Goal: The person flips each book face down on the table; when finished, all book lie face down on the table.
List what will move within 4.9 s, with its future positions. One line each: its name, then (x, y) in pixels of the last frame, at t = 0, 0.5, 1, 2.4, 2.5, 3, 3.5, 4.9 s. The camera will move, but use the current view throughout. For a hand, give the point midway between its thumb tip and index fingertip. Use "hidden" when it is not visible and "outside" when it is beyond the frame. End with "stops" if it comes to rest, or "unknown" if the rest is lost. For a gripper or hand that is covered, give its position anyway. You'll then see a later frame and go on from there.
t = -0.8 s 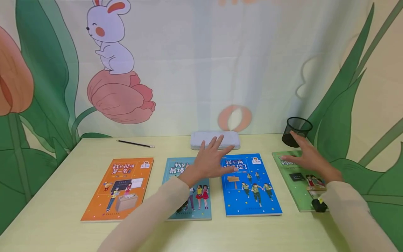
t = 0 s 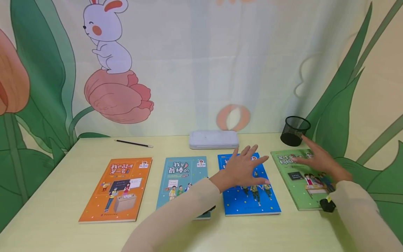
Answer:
right hand: (290, 145) (293, 148) (293, 151) stops

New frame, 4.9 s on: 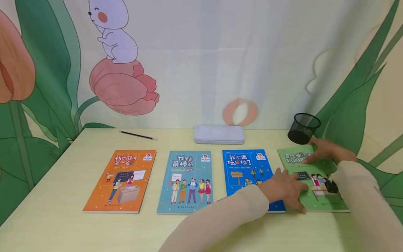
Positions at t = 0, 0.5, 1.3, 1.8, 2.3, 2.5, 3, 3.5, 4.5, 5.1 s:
green book: (314, 177) (314, 176) (318, 175) (319, 171) (320, 164) (321, 161) (318, 149) (317, 141) (318, 140) (311, 140)
right hand: (299, 152) (306, 146) (309, 141) (308, 136) (308, 127) (310, 124) (316, 116) (317, 112) (314, 115) (309, 108)

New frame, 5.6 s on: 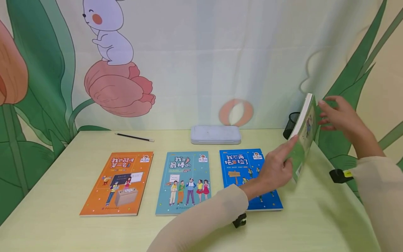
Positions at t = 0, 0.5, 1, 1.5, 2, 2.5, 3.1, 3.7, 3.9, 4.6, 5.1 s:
green book: (305, 136) (303, 132) (301, 133) (301, 134) (302, 138) (301, 145) (301, 150) (305, 158) (306, 162) (306, 166) (305, 170)
left hand: (286, 145) (285, 140) (281, 138) (281, 138) (282, 143) (281, 148) (279, 155) (284, 164) (286, 168) (290, 173) (291, 176)
right hand: (313, 101) (311, 113) (308, 119) (310, 122) (314, 124) (309, 127) (308, 127) (309, 133) (308, 136) (306, 143) (304, 148)

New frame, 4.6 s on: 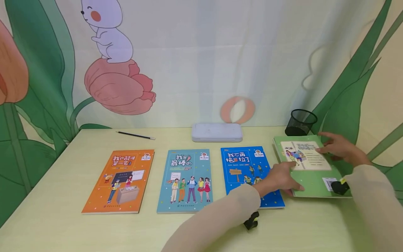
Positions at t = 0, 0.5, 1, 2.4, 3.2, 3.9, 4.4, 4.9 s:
left hand: (292, 171) (293, 174) (293, 174) (295, 174) (279, 158) (258, 159) (249, 166) (244, 180)
right hand: (309, 141) (307, 146) (306, 147) (304, 144) (294, 135) (269, 132) (255, 138) (250, 143)

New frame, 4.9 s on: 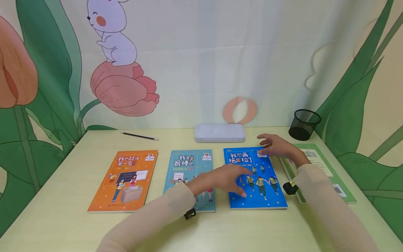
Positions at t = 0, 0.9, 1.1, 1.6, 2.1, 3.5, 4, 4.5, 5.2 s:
bright blue book: (254, 176) (254, 176) (254, 176) (254, 176) (254, 175) (257, 168) (255, 158) (256, 152) (260, 140)
left hand: (247, 180) (242, 195) (242, 195) unknown
right hand: (253, 143) (248, 151) (246, 151) (248, 146) (254, 147) (262, 136) (263, 128) (264, 123) (270, 115)

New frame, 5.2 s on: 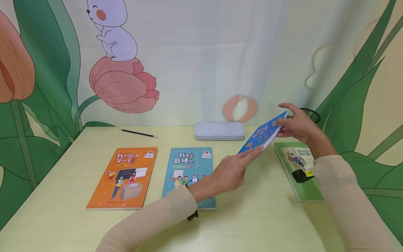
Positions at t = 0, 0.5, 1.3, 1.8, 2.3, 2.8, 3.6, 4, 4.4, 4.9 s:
bright blue book: (261, 138) (262, 136) (262, 132) (260, 128) (257, 124) (256, 128) (255, 140) (255, 155) (254, 165) (253, 171)
left hand: (249, 155) (245, 152) (242, 145) (238, 140) (235, 133) (234, 134) (235, 143) (237, 161) (236, 170) (237, 174)
right hand: (270, 113) (270, 111) (274, 100) (283, 102) (277, 112) (270, 117) (272, 120) (265, 128) (259, 137) (256, 142)

